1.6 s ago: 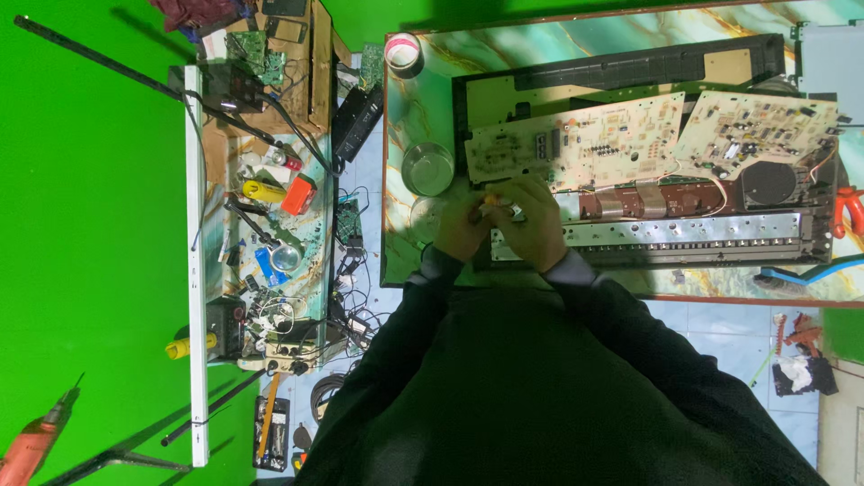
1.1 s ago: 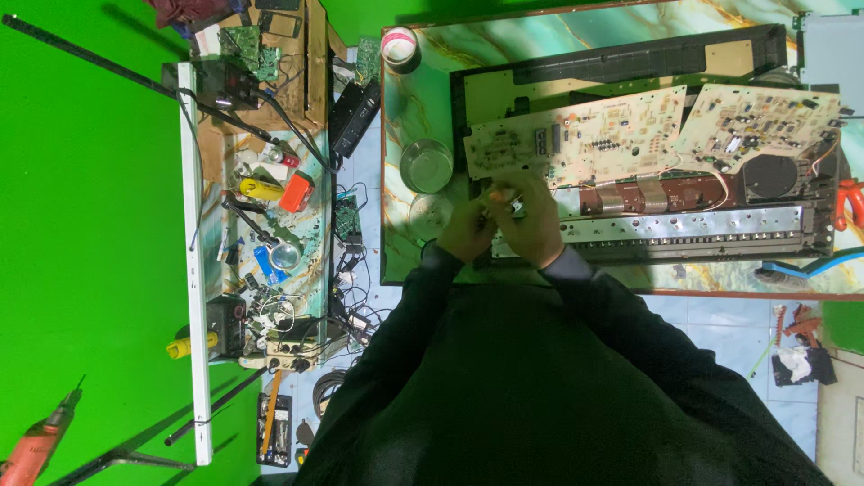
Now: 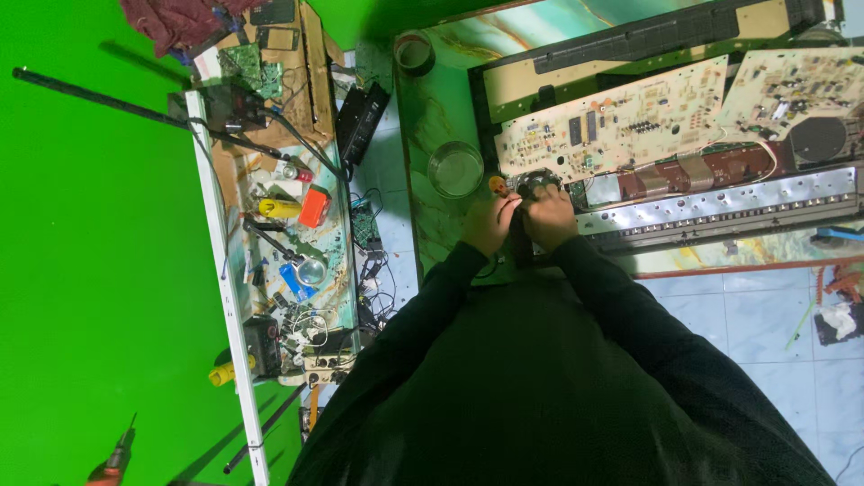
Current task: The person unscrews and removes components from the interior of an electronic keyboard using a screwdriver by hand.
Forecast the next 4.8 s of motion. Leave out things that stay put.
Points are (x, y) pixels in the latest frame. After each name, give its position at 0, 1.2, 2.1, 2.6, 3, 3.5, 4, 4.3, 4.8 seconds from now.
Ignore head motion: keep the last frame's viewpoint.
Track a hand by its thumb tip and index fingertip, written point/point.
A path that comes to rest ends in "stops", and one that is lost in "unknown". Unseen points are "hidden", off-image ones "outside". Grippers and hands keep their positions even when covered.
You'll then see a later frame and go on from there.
orange and black screwdriver: (502, 190) (483, 164) (504, 188) (509, 246) (471, 253) (435, 227) (457, 200) (462, 201) (456, 210)
left hand: (517, 203)/(517, 199) (493, 192)/(497, 187) (507, 221)/(512, 225) (523, 285)/(521, 280) (485, 291)/(486, 287) (424, 257)/(434, 250) (437, 227)/(447, 231) (436, 225)/(443, 230) (424, 220)/(427, 229)
right hand: (528, 215)/(529, 209) (527, 214)/(531, 214) (531, 241)/(533, 232) (536, 286)/(539, 274) (501, 295)/(498, 284) (440, 261)/(440, 255) (447, 241)/(451, 230) (449, 235)/(455, 222) (449, 238)/(456, 224)

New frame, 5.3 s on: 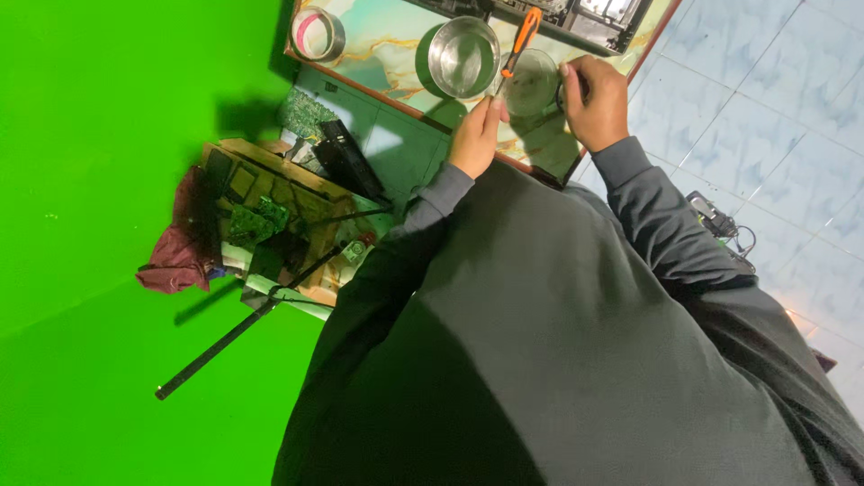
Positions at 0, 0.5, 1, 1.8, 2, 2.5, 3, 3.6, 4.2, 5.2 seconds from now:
orange and black screwdriver: (513, 61) (536, 26) (550, 35) (557, 32) (557, 7) outside outside outside outside outside
left hand: (494, 104)/(500, 116) (503, 56)/(508, 74) (485, 53)/(493, 51) outside outside outside (539, 8)/outside (568, 23)/outside (575, 31)/(594, 0) outside
right hand: (565, 69)/(566, 72) (541, 48)/(531, 45) (508, 33)/(511, 30) (521, 10)/(521, 9) outside outside outside (605, 5)/outside (621, 12)/(622, 1) outside

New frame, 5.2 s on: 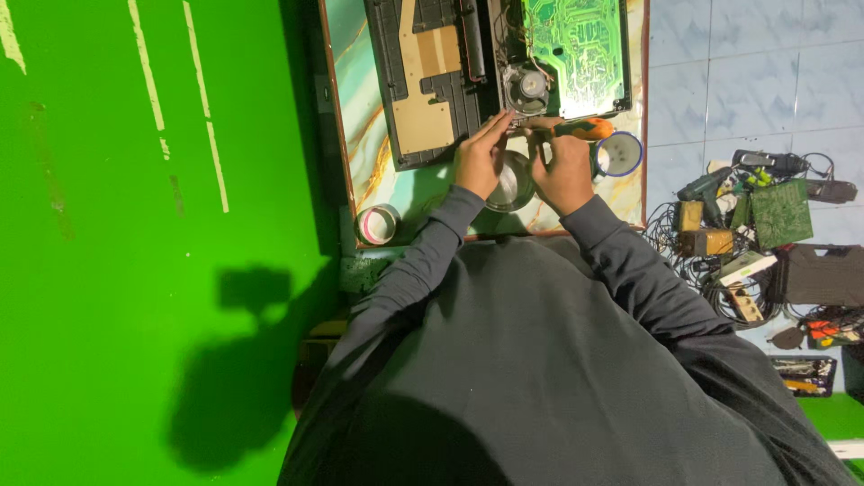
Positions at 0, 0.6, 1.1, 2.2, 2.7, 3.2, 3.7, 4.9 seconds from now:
orange and black screwdriver: (567, 128) (615, 148) (590, 116) (531, 115) (522, 111) (530, 96) (522, 102) (515, 114)
left hand: (501, 146)/(513, 113) (522, 133)/(525, 105) (509, 124)/(507, 105) (509, 119)/(509, 91) (543, 94)/(541, 82) (534, 119)/(536, 97) (541, 114)/(542, 93) (516, 121)/(519, 100)
right hand: (529, 141)/(527, 128) (540, 125)/(539, 118) (528, 110)/(529, 100) (518, 117)/(517, 107) (517, 115)/(516, 109) (533, 95)/(535, 61) (518, 106)/(525, 83) (520, 113)/(524, 86)

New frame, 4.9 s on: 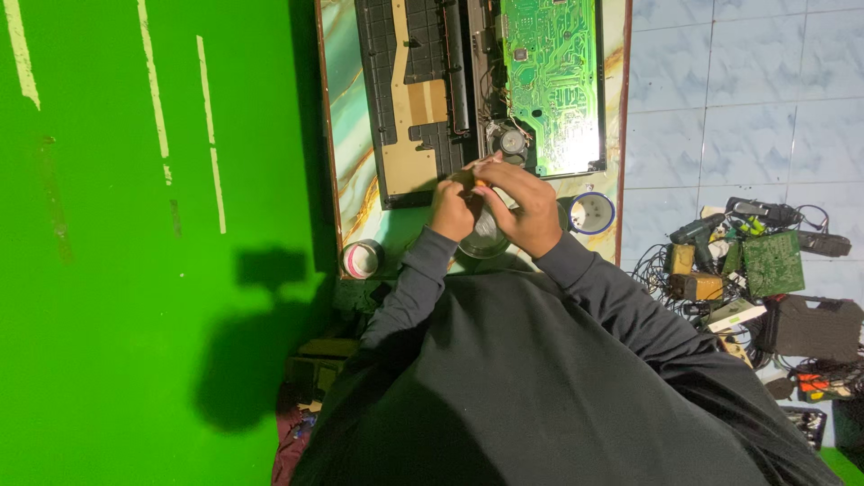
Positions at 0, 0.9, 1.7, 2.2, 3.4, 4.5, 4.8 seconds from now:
orange and black screwdriver: (479, 184) (474, 185) (489, 184) (486, 179) (490, 184) (490, 166) (494, 170)
right hand: (479, 189)/(480, 168) (479, 191)/(477, 173) (486, 193)/(489, 171) (491, 187)/(486, 165) (484, 189)/(486, 163) (487, 175)/(488, 149) (491, 175)/(491, 150)

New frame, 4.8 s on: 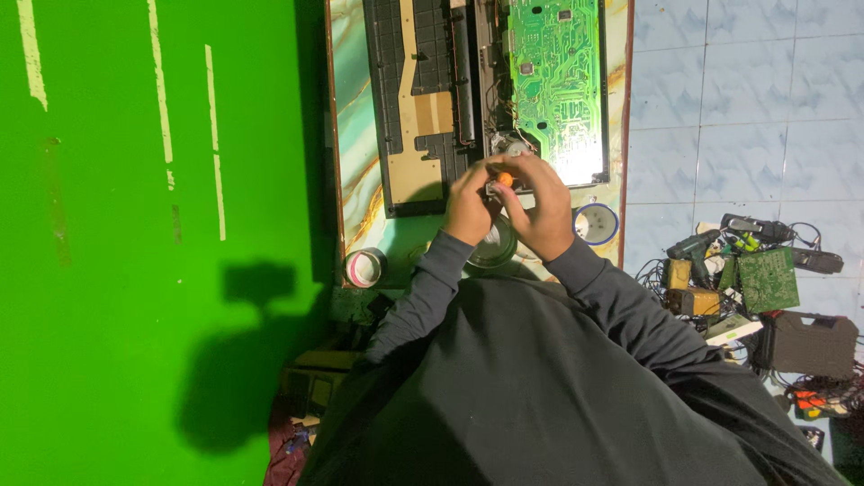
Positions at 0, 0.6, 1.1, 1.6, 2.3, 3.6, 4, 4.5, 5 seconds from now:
orange and black screwdriver: (504, 180) (507, 178) (507, 170) (511, 167) (510, 164) (479, 162) (478, 162) (472, 158) (439, 136)
left hand: (503, 188)/(503, 168) (501, 183)/(502, 169) (506, 189)/(504, 165) (503, 188)/(509, 162) (506, 192)/(507, 168) (497, 173)/(496, 170) (494, 173)/(493, 172) (490, 171)/(489, 170) (475, 163)/(477, 168)
right hand: (501, 184)/(502, 159) (503, 181)/(505, 156) (506, 176)/(509, 152) (517, 177)/(514, 149) (511, 171)/(512, 144) (500, 180)/(507, 178) stops

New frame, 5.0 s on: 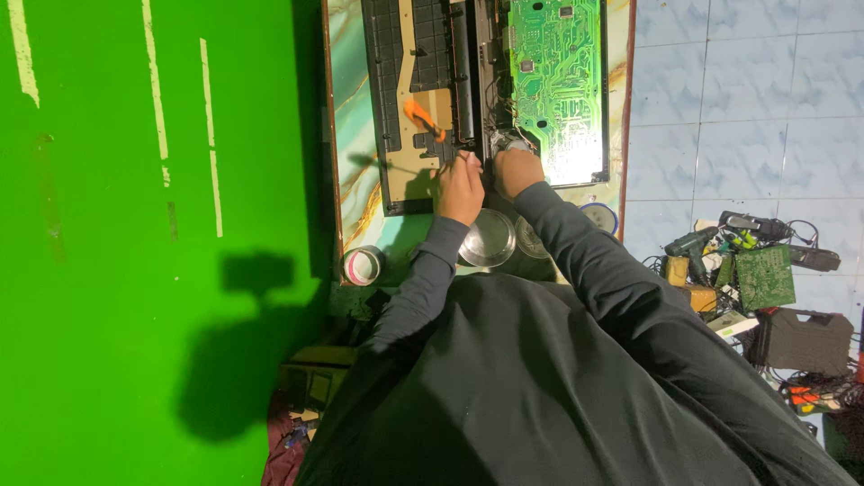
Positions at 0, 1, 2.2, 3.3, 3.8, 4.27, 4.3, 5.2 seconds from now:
orange and black screwdriver: (437, 132) (489, 135) (542, 202) (575, 236) (612, 239) (740, 217) (747, 216) (739, 69)
left hand: (473, 160)/(475, 165) (489, 197)/(491, 202) (521, 256)/(527, 257) (525, 272)/(525, 266) (549, 279)/(552, 270) (672, 272)/(665, 263) (680, 271)/(674, 262) (693, 146)/(689, 147)
right hand: (501, 173)/(505, 171) (500, 214)/(503, 207) (544, 269)/(546, 259) (535, 269)/(534, 265) (564, 277)/(566, 270) (702, 271)/(702, 262) (711, 270)/(709, 261) (728, 136)/(727, 134)

